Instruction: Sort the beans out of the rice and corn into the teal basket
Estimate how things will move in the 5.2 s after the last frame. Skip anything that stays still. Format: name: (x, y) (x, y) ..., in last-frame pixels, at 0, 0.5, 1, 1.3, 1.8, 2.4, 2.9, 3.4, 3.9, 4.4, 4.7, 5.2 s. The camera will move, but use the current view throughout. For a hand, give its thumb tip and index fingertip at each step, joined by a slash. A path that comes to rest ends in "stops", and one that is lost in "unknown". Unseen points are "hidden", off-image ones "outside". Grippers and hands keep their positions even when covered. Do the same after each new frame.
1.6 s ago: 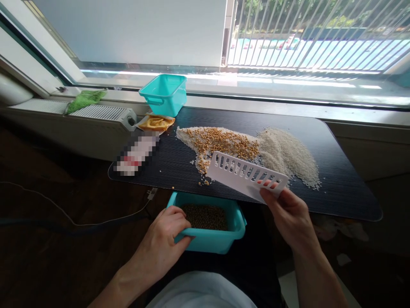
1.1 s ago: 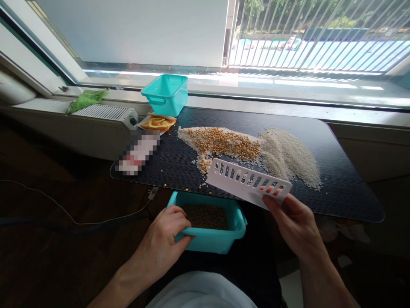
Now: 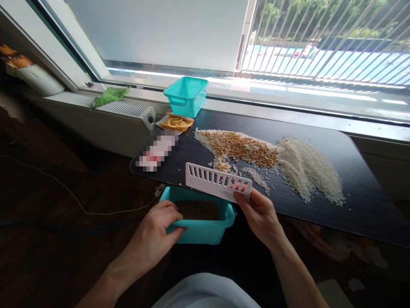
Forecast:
teal basket with beans: (197, 215) (194, 213) (227, 229) (224, 228) (222, 226) (218, 225) (212, 222) (220, 225) stops
white slotted plastic scraper: (218, 181) (217, 187) (284, 188) (264, 180) (263, 183) (254, 192) (223, 189) (267, 174) (273, 186) (270, 195) (254, 184) (261, 175)
left hand: (179, 221)/(183, 227) (177, 222)/(181, 229) (204, 233)/(210, 241) (201, 231)/(208, 239) (199, 230)/(205, 238) (196, 230)/(202, 237) (191, 227)/(195, 236) (199, 230)/(205, 237) stops
right hand: (235, 193)/(228, 188) (234, 202)/(226, 195) (296, 206)/(293, 201) (279, 195)/(274, 189) (277, 197)/(271, 188) (273, 207)/(264, 201) (244, 200)/(235, 199) (281, 188)/(277, 181) (289, 201)/(282, 194) (286, 211)/(278, 204) (268, 199)/(261, 191) (275, 190)/(270, 184)

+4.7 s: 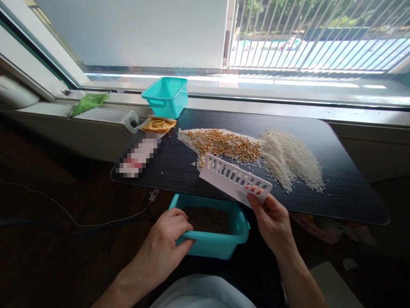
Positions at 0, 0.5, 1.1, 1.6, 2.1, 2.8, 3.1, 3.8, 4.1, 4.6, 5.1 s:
teal basket with beans: (209, 226) (207, 226) (206, 225) (206, 225) (205, 225) (197, 221) (194, 220) (206, 225) stops
white slotted plastic scraper: (234, 180) (240, 170) (240, 171) (242, 178) (237, 181) (218, 168) (217, 184) (258, 169) (257, 169) (258, 172) (249, 173)
left hand: (184, 233)/(191, 240) (184, 232)/(192, 239) (185, 233)/(191, 239) (185, 232)/(191, 238) (184, 232)/(189, 239) (178, 228)/(182, 236) (176, 227)/(179, 235) (185, 232)/(191, 239) stops
right hand: (247, 193)/(242, 185) (254, 184)/(251, 177) (254, 185)/(249, 177) (256, 189)/(250, 182) (254, 194)/(247, 188) (235, 180)/(227, 175) (237, 193)/(228, 190) (271, 181)/(267, 175) (268, 182)/(266, 176) (272, 185)/(269, 179) (264, 186)/(259, 180)

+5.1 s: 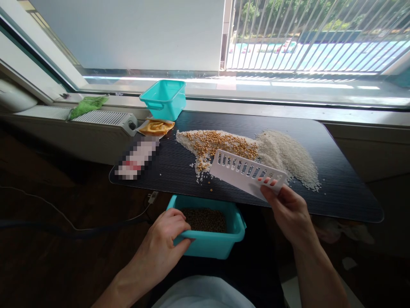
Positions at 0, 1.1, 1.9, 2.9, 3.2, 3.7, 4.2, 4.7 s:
white slotted plastic scraper: (247, 174) (236, 161) (225, 171) (239, 181) (236, 183) (258, 203) (242, 193) (233, 188)
right hand: (262, 186)/(257, 180) (247, 171)/(244, 165) (239, 181)/(234, 176) (254, 193)/(248, 188) (251, 193)/(245, 188) (275, 215)/(269, 205) (259, 204)/(251, 199) (250, 200)/(243, 192)

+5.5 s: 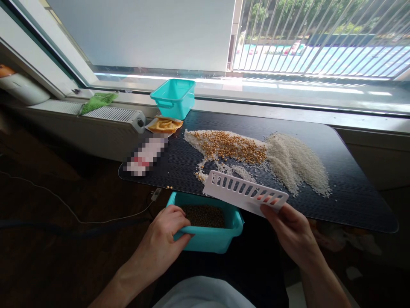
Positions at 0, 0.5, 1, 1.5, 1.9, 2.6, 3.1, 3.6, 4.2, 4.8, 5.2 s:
teal basket with beans: (204, 222) (190, 217) (165, 210) (149, 209) (177, 220) (199, 225) stops
white slotted plastic scraper: (244, 192) (209, 174) (185, 166) (168, 167) (235, 159) (228, 175) (235, 176) (232, 174) (232, 176) (229, 182) (219, 179)
left hand: (187, 227)/(190, 235) (173, 225)/(177, 232) (149, 221)/(155, 226) (135, 218)/(139, 223) (155, 231)/(161, 239) (177, 232)/(182, 240) (178, 231)/(182, 239) (178, 232)/(183, 237) (177, 230)/(182, 237) (177, 230)/(182, 237) (174, 230)/(182, 236)
right hand: (262, 205)/(254, 198) (226, 184)/(220, 183) (199, 172)/(193, 171) (182, 169)/(177, 170) (246, 170)/(242, 165) (245, 184)/(237, 179) (250, 186)/(243, 180) (247, 185)/(242, 178) (246, 185)/(240, 180) (246, 191)/(239, 187) (237, 188)/(230, 187)

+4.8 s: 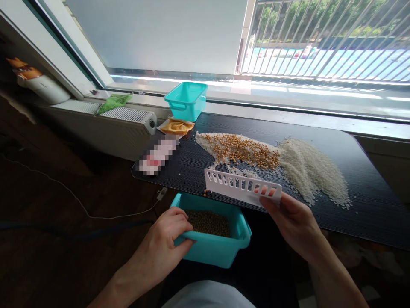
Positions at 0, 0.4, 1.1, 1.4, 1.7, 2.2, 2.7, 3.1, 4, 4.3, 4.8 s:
teal basket with beans: (209, 229) (208, 229) (206, 226) (206, 226) (206, 227) (205, 226) (198, 223) (196, 221) (198, 223) (210, 229) (237, 242)
white slotted plastic scraper: (242, 187) (231, 183) (247, 167) (246, 169) (243, 173) (241, 176) (207, 165) (217, 174) (219, 187) (260, 186) (314, 191)
left hand: (187, 233)/(192, 240) (184, 233)/(192, 239) (183, 232)/(190, 239) (184, 231)/(190, 238) (183, 232)/(189, 238) (184, 230)/(190, 237) (177, 229)/(182, 236) (178, 225)/(182, 232) (183, 227)/(187, 235) (193, 232)/(196, 240) (215, 242)/(220, 249)
right hand: (260, 198)/(252, 193) (250, 193)/(242, 192) (259, 177)/(254, 171) (259, 180)/(254, 174) (256, 181)/(252, 175) (256, 185)/(251, 178) (225, 173)/(218, 170) (236, 181)/(229, 180) (229, 210)/(222, 196) (266, 208)/(263, 197) (320, 213)/(315, 203)

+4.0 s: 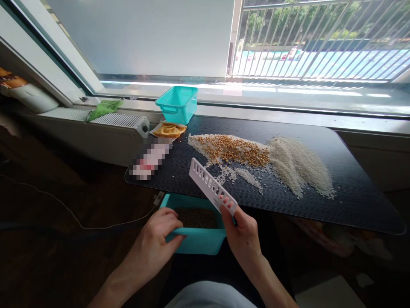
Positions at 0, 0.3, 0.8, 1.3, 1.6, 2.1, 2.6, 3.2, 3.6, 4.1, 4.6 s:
teal basket with beans: (193, 223) (206, 229) (232, 239) (241, 242) (241, 244) (241, 243) (250, 247) (231, 241) (210, 232) (204, 231) (235, 243)
white slotted plastic scraper: (212, 187) (251, 183) (301, 184) (290, 176) (280, 180) (269, 185) (318, 213) (273, 212) (227, 178) (234, 208) (291, 186)
left hand: (178, 229)/(183, 236) (188, 232)/(192, 241) (210, 240)/(216, 248) (216, 243)/(222, 253) (216, 243)/(221, 251) (215, 242)/(221, 250) (222, 245)/(229, 254) (206, 242)/(212, 250) (186, 237)/(193, 241) (183, 238)/(188, 243) (210, 244)/(216, 252)
right hand: (223, 208)/(215, 195) (257, 203)/(254, 194) (307, 204)/(303, 196) (298, 195)/(294, 186) (292, 198)/(288, 189) (285, 201)/(281, 192) (338, 234)/(331, 227) (292, 222)/(281, 214) (243, 187)/(234, 181) (255, 211)/(243, 210) (304, 201)/(302, 198)

